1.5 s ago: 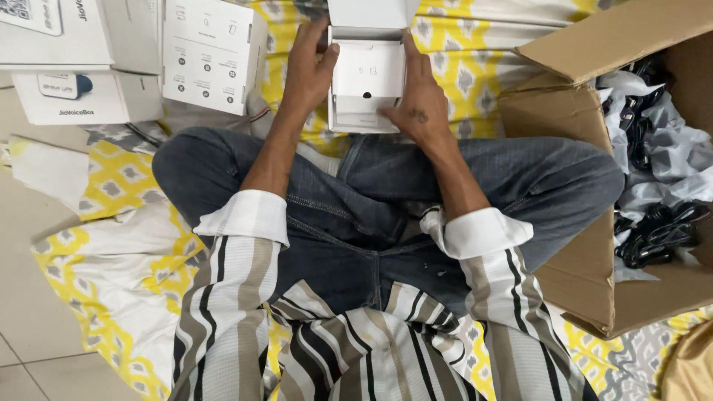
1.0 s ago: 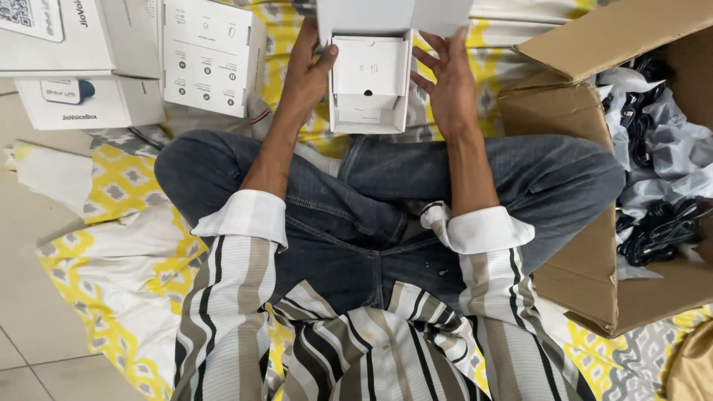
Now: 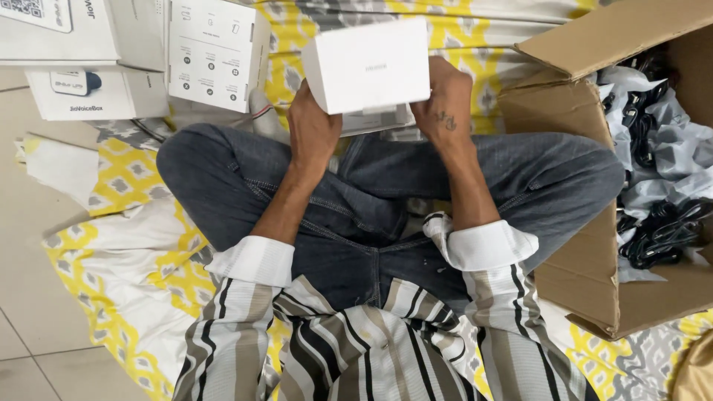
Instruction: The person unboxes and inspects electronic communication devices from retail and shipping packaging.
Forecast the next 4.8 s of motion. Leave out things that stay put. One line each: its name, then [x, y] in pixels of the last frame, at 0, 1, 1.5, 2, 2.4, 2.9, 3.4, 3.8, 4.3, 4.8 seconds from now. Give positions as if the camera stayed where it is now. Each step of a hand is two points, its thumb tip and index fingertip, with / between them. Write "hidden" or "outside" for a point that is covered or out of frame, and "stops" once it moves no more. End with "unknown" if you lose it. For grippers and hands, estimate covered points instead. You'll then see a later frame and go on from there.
white JioVoiceBox retail box: [369, 78] [376, 95] [381, 99] [371, 91] [152, 161] [231, 284] hidden hidden hidden hidden
left hand: [335, 98]/[327, 84] [344, 110]/[335, 77] [335, 92]/[330, 54] [346, 93]/[327, 76] [150, 297]/[32, 247] [206, 314]/[212, 294] [55, 360]/[66, 342] [94, 265]/[67, 246] outside outside
right hand: [412, 83]/[412, 73] [410, 101]/[411, 83] [440, 86]/[432, 66] [401, 88]/[406, 76] [262, 240]/[287, 72] [228, 273]/[230, 241] [18, 304]/[4, 263] [209, 237]/[190, 192] outside outside

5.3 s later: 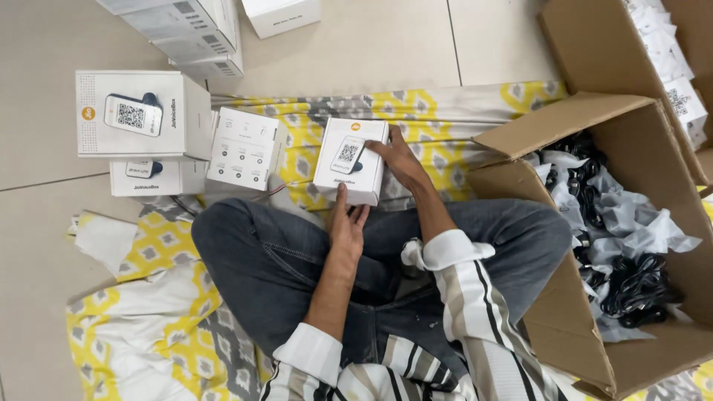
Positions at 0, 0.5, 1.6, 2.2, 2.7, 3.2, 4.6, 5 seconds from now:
white JioVoiceBox retail box: [351, 160] [366, 164] [376, 160] stops
white folded cardboard insert: hidden hidden [373, 152] [439, 157] [438, 159] [438, 159] [415, 144] [369, 185]
power adapter in translucent wrap: hidden hidden hidden [365, 147] [325, 197] [634, 232] hidden hidden
coiled black cable: hidden hidden hidden [382, 156] [358, 155] [661, 307] hidden hidden
left hand: [342, 189]/[346, 189] [366, 203]/[367, 194] [336, 158]/[338, 138] [374, 169]/[372, 141] [323, 202]/[321, 185] [618, 244]/[626, 218] [360, 188]/[363, 153] [333, 174]/[337, 147]
right hand: [370, 142]/[383, 123] [386, 136]/[384, 115] [382, 180]/[384, 135] [412, 160]/[416, 142] [369, 168]/[368, 158] [645, 324]/[675, 325] [417, 174]/[461, 115] [380, 216]/[358, 153]

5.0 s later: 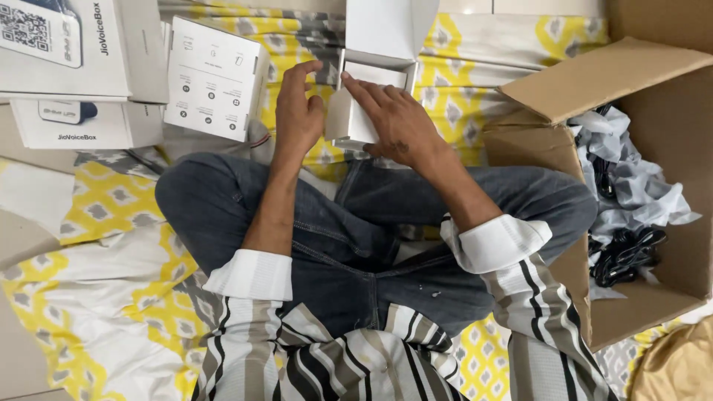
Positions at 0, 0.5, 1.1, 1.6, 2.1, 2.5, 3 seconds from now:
white folded cardboard insert: [359, 114] [375, 106] [398, 80] [384, 116] [380, 102] [379, 86] [381, 81]
left hand: [312, 99]/[316, 62] [338, 111]/[347, 74] [334, 111]/[347, 73] [331, 116]/[352, 83] [343, 110]/[350, 82] [366, 127]/[341, 62] [345, 129]/[349, 69]
right hand: [372, 153]/[347, 72] [380, 146]/[355, 70] [394, 123]/[409, 38] [387, 154]/[365, 88] [372, 132]/[357, 80] [362, 119]/[361, 57] [373, 118]/[391, 47]

